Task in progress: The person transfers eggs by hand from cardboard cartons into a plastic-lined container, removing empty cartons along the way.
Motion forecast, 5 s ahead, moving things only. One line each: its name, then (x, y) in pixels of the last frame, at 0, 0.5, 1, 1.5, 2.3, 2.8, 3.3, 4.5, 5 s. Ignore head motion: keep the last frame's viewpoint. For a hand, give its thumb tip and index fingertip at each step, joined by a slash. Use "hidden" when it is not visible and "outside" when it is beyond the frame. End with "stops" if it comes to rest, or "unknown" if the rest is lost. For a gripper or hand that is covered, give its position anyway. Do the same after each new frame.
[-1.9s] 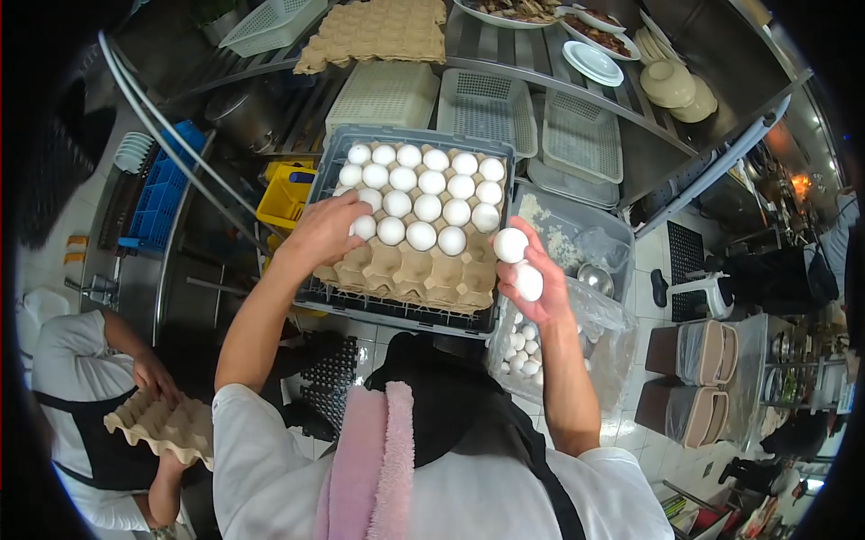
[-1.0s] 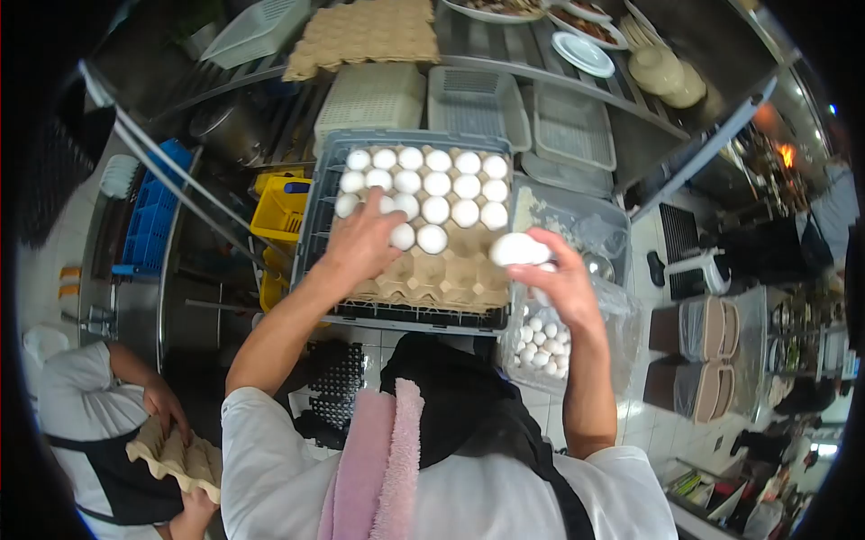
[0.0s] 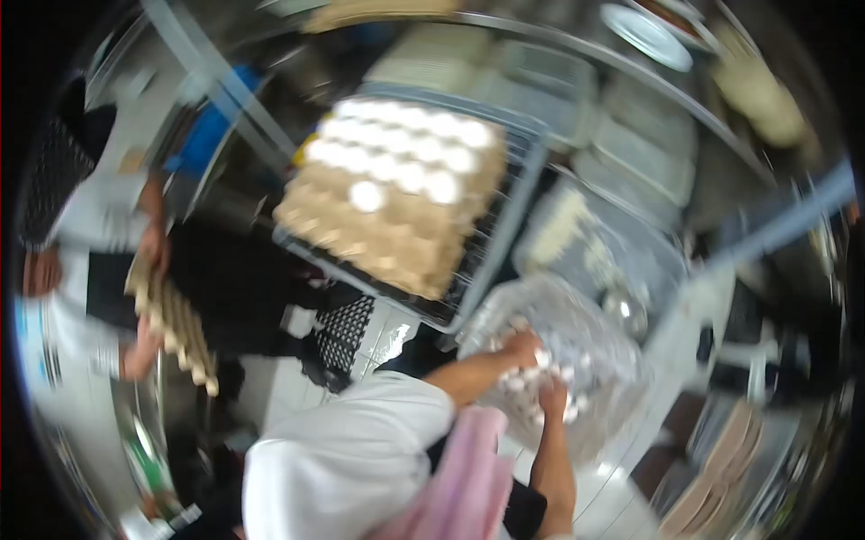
pair of white eggs: (366, 196) (366, 196) (362, 190) (444, 189) (472, 187) (448, 154) (482, 216) hidden hidden
pair of white eggs: hidden (286, 152) (305, 147) (265, 132) (268, 125) (286, 131) (342, 153) hidden hidden
pair of white eggs: hidden hidden hidden hidden hidden (422, 156) (422, 156) (422, 178) (500, 178)
left hand: (531, 363)/(537, 349) (506, 404)/(520, 381) (304, 164)/(315, 137) (263, 121)/(286, 113) (350, 198)/(353, 192) (321, 192)/(328, 180) (338, 175)/(356, 146) (513, 387)/(514, 368) (362, 178)/(377, 154)
right hand: (539, 385)/(546, 374) (460, 253)/(465, 229) (344, 203)/(348, 171) (421, 207)/(430, 165) (461, 162)/(469, 132) (405, 196)/(418, 161) (439, 217)/(477, 193) (400, 206)/(403, 164) (446, 144)/(449, 136)

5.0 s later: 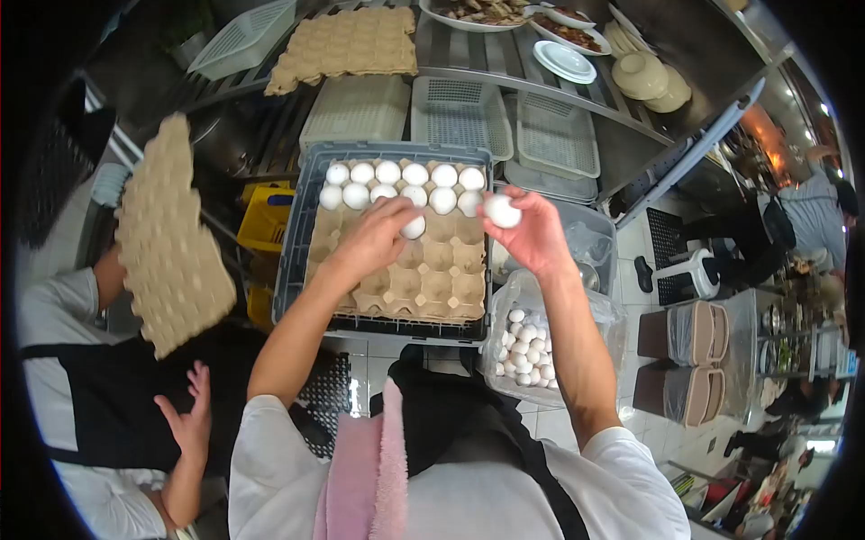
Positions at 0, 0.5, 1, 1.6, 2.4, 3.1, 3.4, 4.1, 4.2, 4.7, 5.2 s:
pair of white eggs: (503, 211) (472, 203) (503, 220) (450, 195) (533, 370) hidden hidden hidden hidden hidden hidden
pair of white eggs: (412, 225) (378, 181) (418, 197) (386, 198) (534, 337) (512, 321) hidden hidden hidden hidden hidden
white egg: hidden hidden hidden hidden (473, 180) (473, 180) (473, 180) (481, 161) (484, 171) (353, 186) (467, 164)
pair of white eggs: hidden hidden hidden hidden (332, 197) (332, 197) (332, 197) (320, 180) (300, 168) (336, 174) (308, 161)
left hand: (405, 238)/(417, 215) (372, 180)/(383, 163) (406, 210)/(415, 187) (374, 207)/(389, 183) (551, 344)/(557, 322) (525, 334)/(519, 311) (550, 306)/(556, 291) (317, 204)/(319, 179) (290, 174)/(296, 158) (328, 191)/(339, 162) (308, 148)/(326, 135)
right hand: (509, 200)/(500, 192) (473, 219)/(468, 190) (507, 200)/(500, 178) (451, 218)/(452, 180) (534, 370)/(547, 360) (532, 361)/(531, 347) (542, 332)/(543, 320) (478, 164)/(482, 147) (468, 152)/(470, 143) (351, 188)/(350, 179) (445, 177)/(448, 157)

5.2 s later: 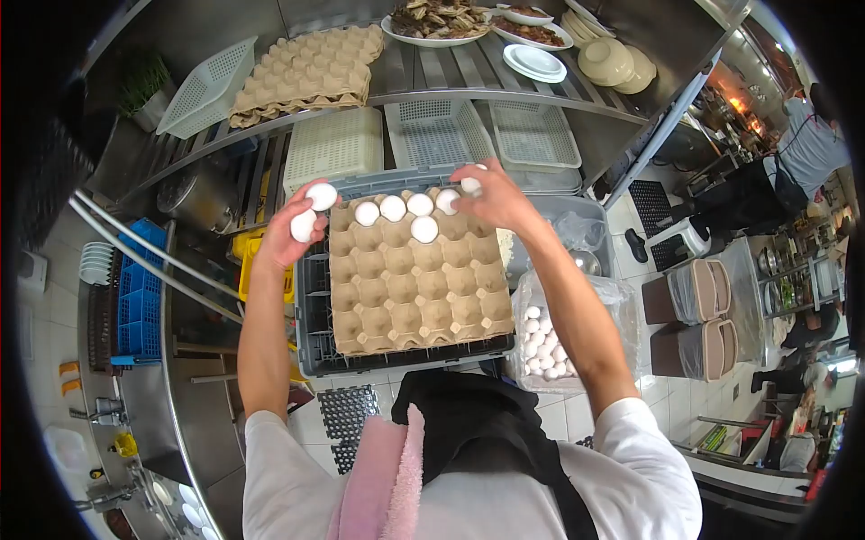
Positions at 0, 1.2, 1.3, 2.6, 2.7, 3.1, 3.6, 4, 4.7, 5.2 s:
pair of white eggs: (312, 211) (563, 365) (554, 355) hidden hidden hidden hidden hidden hidden hidden
white egg: (393, 208) (393, 208) (393, 208) (392, 206) (391, 208) (394, 208) (395, 207) (394, 207) (372, 205) (369, 196)
left hand: (311, 198)/(325, 180) (578, 366)/(566, 355) (568, 363)/(553, 354) (388, 218)/(393, 186) (392, 222)/(400, 186) (397, 224)/(399, 189) (395, 225)/(398, 194) (395, 226)/(401, 194) (384, 178)/(387, 172) (415, 217)/(424, 197)
right hand: (455, 204)/(453, 183) (570, 347)/(580, 356) (569, 340)/(579, 343) (435, 240)/(417, 218) (436, 240)/(423, 217) (431, 242)/(417, 218) (429, 243)/(412, 224) (431, 242)/(413, 222) (433, 239)/(425, 215) (439, 235)/(438, 206)

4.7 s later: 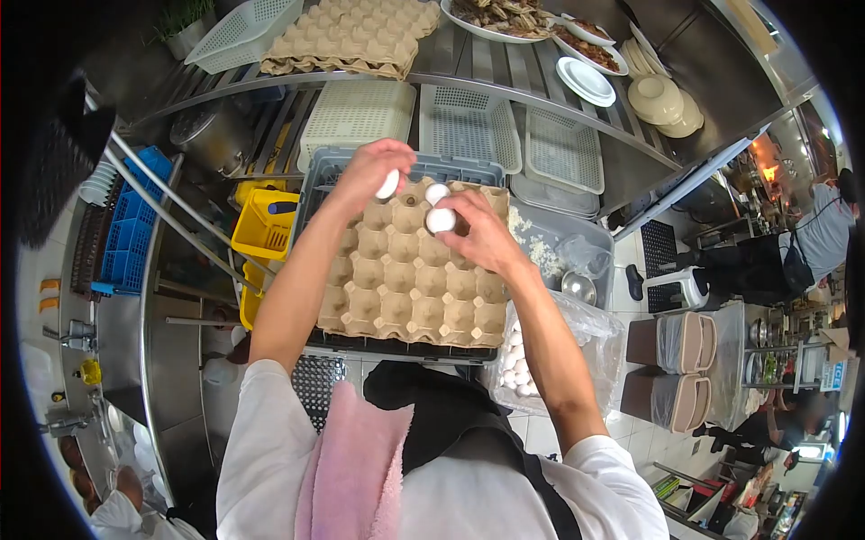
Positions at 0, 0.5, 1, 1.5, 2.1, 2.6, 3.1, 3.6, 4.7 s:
cardboard egg carton: (416, 266) (416, 266) (416, 266) (416, 266) (400, 258) (364, 53) (357, 16) stops
cardboard egg carton: (421, 271) (421, 271) (421, 271) (421, 271) (421, 271) (421, 271) (421, 257) (386, 255) (426, 328)
white egg: (387, 184) (389, 175) (391, 166) (529, 367) hidden hidden hidden hidden hidden
white egg: (441, 220) (450, 216) (578, 294) (543, 385) hidden hidden hidden hidden hidden
white egg: (437, 194) (440, 193) (424, 146) hidden hidden hidden hidden hidden hidden
left hand: (407, 160)/(412, 154) (429, 208)/(443, 189) (412, 138)/(431, 135) (544, 381)/(543, 371) (526, 388)/(516, 377) (279, 262)/(275, 254) (327, 256)/(335, 259) (329, 251)/(344, 257) (333, 341)/(351, 339)
right hand: (443, 235)/(441, 209) (451, 233)/(456, 203) (591, 282)/(580, 276) (537, 390)/(544, 383) (494, 306)/(507, 276) (470, 88)/(493, 63) (479, 163)/(483, 156) (491, 263)/(464, 260) (627, 300)/(586, 304)

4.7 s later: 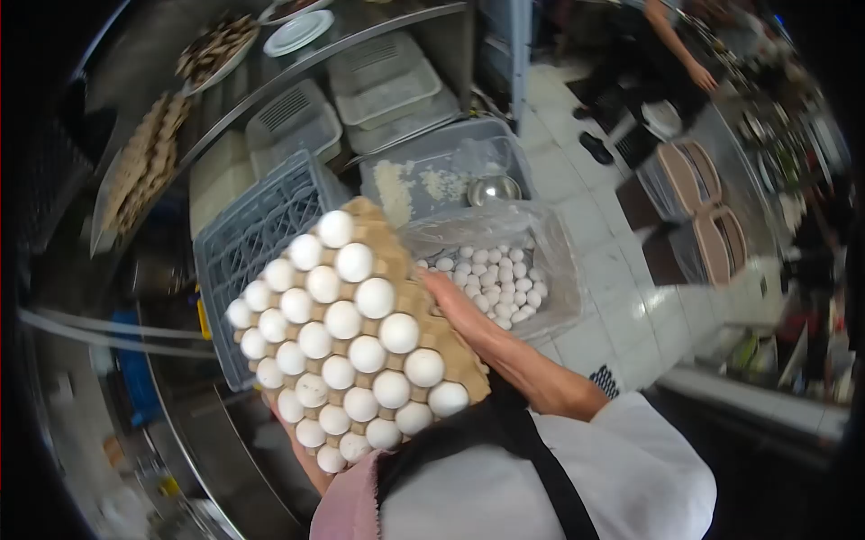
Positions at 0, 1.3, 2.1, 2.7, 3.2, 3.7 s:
cardboard egg carton: (351, 340) (440, 363) (447, 339) (440, 336) (442, 365) (444, 364)
left hand: (286, 404)/(303, 388) (435, 433)/(438, 409) unknown
right hand: (418, 270)/(398, 287) (445, 295)/(445, 311) (453, 297)/(449, 309) (456, 290)/(455, 296) (545, 334)/(521, 336) (537, 323)/(519, 318)

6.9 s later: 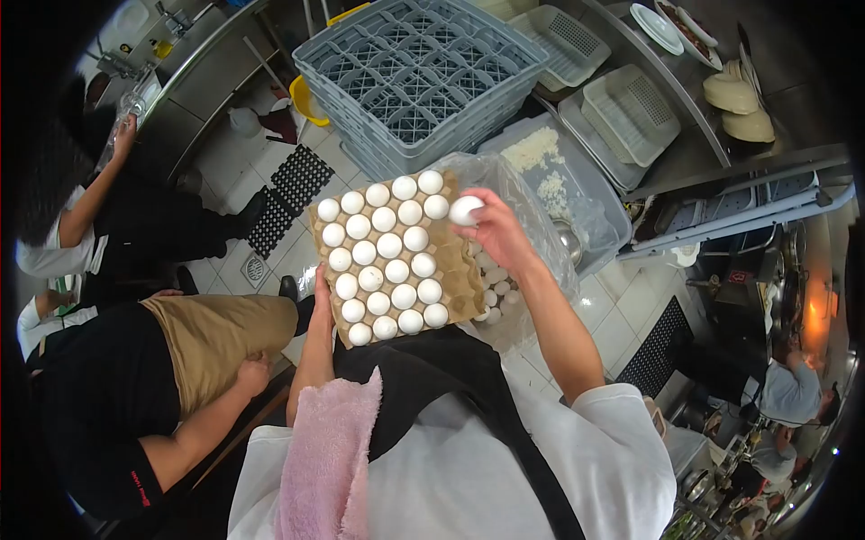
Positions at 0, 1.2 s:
white egg: (466, 211) (448, 166)
left hand: (310, 312)/(320, 309) (323, 266)/(340, 258)
right hand: (454, 227)/(448, 213) (439, 187)/(436, 163)

